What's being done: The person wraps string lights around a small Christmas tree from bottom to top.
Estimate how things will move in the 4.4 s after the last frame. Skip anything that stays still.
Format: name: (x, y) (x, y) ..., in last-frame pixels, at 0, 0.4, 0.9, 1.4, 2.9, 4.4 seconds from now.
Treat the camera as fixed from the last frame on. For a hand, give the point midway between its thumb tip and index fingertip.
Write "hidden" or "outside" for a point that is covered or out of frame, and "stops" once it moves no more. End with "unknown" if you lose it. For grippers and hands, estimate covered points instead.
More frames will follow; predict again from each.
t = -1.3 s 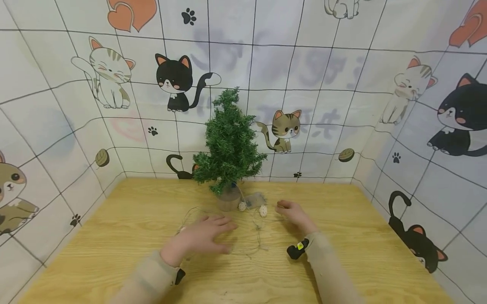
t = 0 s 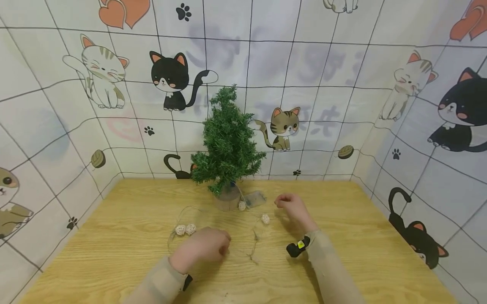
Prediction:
string lights with white woven balls: (253, 232) (252, 231) (249, 227) (244, 226) (196, 202) (172, 216)
left hand: (224, 256) (224, 256) (221, 254) (221, 240) (139, 179) (114, 175)
right hand: (279, 202) (275, 196) (269, 194) (268, 195) (270, 198) (201, 159)

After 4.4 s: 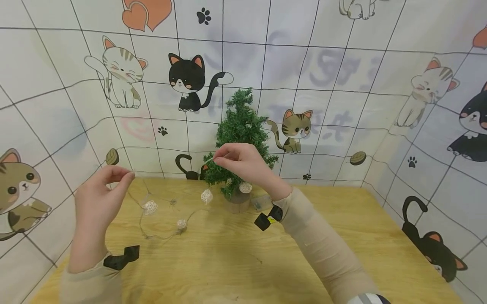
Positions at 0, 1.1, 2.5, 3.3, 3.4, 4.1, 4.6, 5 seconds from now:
string lights with white woven balls: (186, 216) (181, 218) (158, 212) (170, 228) (180, 231) (206, 228) (228, 208) (235, 171)
left hand: (132, 173) (134, 174) (147, 176) (156, 179) (160, 180) (198, 187) (230, 217) (215, 221)
right hand: (218, 161) (184, 160) (150, 206) (156, 200) (161, 200) (201, 190) (227, 174) (250, 160)

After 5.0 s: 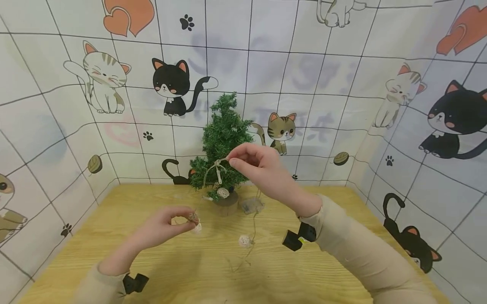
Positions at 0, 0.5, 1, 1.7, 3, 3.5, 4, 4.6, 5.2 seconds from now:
string lights with white woven balls: (219, 173) (224, 156) (226, 141) (225, 120) (223, 88) (226, 86) (227, 81) (229, 84) (241, 98)
left hand: (201, 224) (170, 203) (151, 176) (157, 126) (171, 101) (178, 100) (187, 98) (197, 103) (199, 110)
right hand: (233, 162) (252, 144) (265, 131) (279, 111) (269, 83) (272, 84) (275, 73) (268, 74) (264, 95)

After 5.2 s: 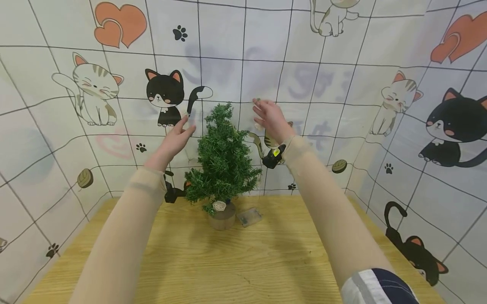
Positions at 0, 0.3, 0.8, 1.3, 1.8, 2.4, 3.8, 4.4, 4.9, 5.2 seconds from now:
string lights with white woven balls: (236, 106) (243, 118) (255, 134) (272, 152) (291, 168) (292, 191) (261, 223) (243, 224) (235, 223) (228, 217)
left hand: (193, 120) (194, 127) (200, 142) (202, 147) (186, 142) (238, 201) (275, 265) (252, 276) (239, 271) (228, 261)
right hand: (260, 103) (266, 114) (272, 124) (287, 138) (294, 146) (294, 168) (266, 199) (254, 195) (250, 190) (249, 185)

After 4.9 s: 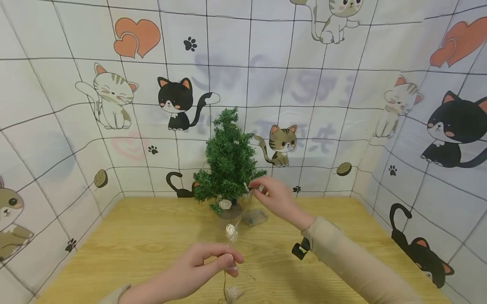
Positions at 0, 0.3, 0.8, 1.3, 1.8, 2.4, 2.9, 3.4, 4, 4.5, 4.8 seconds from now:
string lights with white woven balls: (238, 219) (232, 213) (235, 210) (226, 199) (216, 206) (210, 209) (204, 210) (198, 204) (187, 206) (195, 212) (195, 206)
left hand: (241, 260) (231, 251) (234, 248) (225, 239) (217, 237) (210, 236) (208, 226) (203, 220) (192, 209) (181, 202) (178, 199)
right hand: (254, 189) (253, 184) (253, 183) (244, 170) (234, 178) (237, 187) (206, 259) (200, 285) (214, 268) (233, 238) (240, 222)

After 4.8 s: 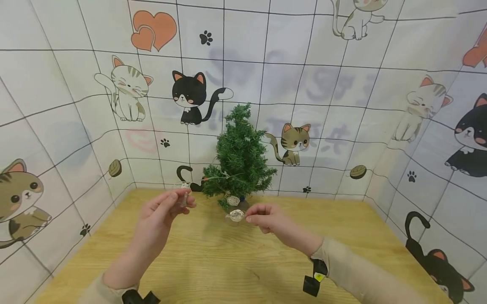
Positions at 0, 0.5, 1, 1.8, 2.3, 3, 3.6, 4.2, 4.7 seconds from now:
string lights with white woven balls: (204, 201) (202, 195) (206, 193) (214, 169) (216, 143) (216, 112) (212, 113) (214, 119) (224, 130)
left hand: (187, 193) (182, 191) (181, 183) (183, 170) (184, 153) (190, 140) (195, 132) (202, 139) (215, 142)
right hand: (248, 220) (247, 206) (249, 199) (257, 169) (257, 134) (251, 93) (249, 86) (249, 90) (254, 93)

